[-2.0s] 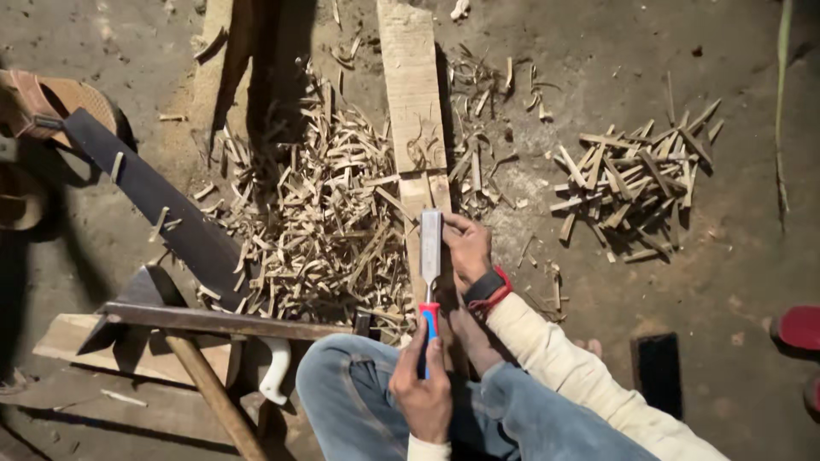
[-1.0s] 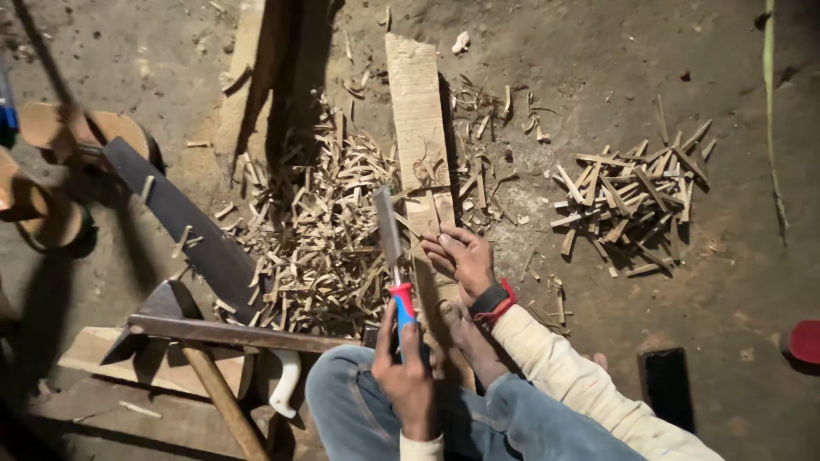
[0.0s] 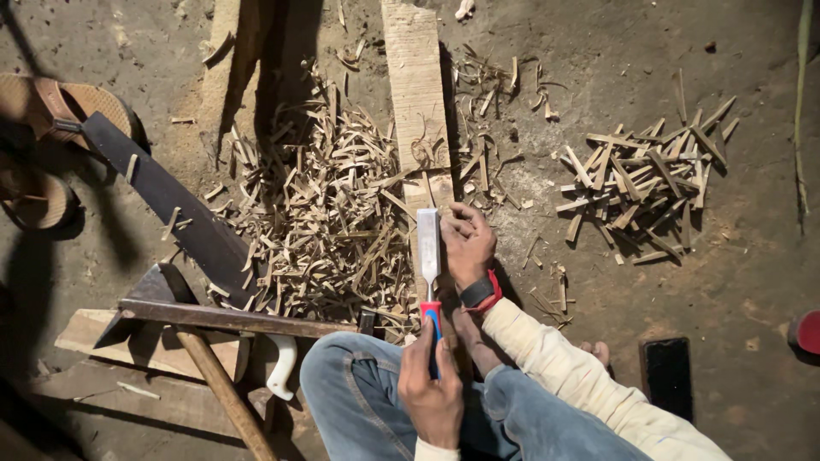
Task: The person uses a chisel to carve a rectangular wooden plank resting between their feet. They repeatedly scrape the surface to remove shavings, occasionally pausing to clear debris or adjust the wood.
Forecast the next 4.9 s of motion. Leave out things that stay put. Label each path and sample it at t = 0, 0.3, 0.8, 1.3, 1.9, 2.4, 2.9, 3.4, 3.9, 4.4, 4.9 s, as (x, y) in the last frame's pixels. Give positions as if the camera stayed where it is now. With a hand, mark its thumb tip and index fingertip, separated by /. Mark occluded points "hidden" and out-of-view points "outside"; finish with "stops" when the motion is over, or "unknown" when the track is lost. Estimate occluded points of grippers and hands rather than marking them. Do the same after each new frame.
chisel with red and blue handle: (429, 289) (429, 271) (426, 250) (431, 278) (390, 288) (431, 285) (429, 273) (429, 275) (432, 280) (429, 245) (410, 276)
left hand: (440, 347)/(427, 321) (441, 326)/(426, 304) (437, 294)/(422, 274) (440, 324)/(426, 301) (404, 343)/(385, 319) (435, 340)/(423, 314) (437, 316)/(422, 293) (435, 326)/(425, 304) (436, 317)/(424, 297) (439, 290)/(426, 270) (421, 329)/(406, 303)
right hand: (443, 225)/(454, 205) (443, 223)/(453, 206) (440, 224)/(451, 206) (438, 225)/(451, 205) (438, 220)/(438, 207) (445, 222)/(432, 221) (443, 224)/(431, 219) (442, 222)/(426, 216) (444, 219)/(429, 210) (439, 215)/(425, 211) (442, 220)/(435, 215)

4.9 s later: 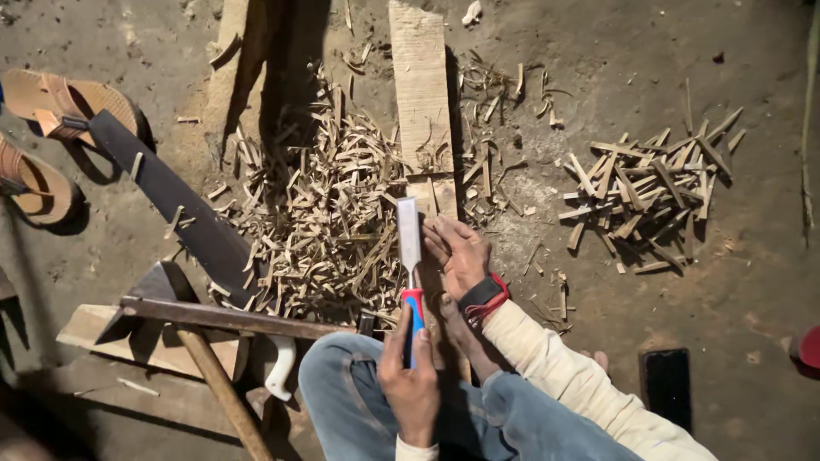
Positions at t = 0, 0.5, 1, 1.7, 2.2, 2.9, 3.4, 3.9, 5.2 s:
chisel with red and blue handle: (411, 279) (429, 281) (428, 277) (425, 271) (427, 246) (410, 312) (413, 311) (415, 310) (420, 306)
small thin wooden peg: (434, 200) (431, 191) (429, 191) (426, 188) (436, 197) (450, 210) hidden hidden hidden
left hand: (421, 333)/(406, 306) (438, 331)/(426, 308) (437, 320)/(423, 296) (432, 313)/(420, 291) (437, 296)/(425, 274) (420, 359)/(406, 336) (426, 355)/(408, 336) (429, 353)/(412, 333) (441, 355)/(416, 331)
right hand: (444, 224)/(438, 219) (443, 228)/(440, 218) (441, 225)/(437, 214) (440, 226)/(436, 215) (437, 220)/(434, 211) (464, 232)/(458, 221) (630, 244)/(653, 225) (477, 164)/(479, 138) (478, 220)/(478, 189)

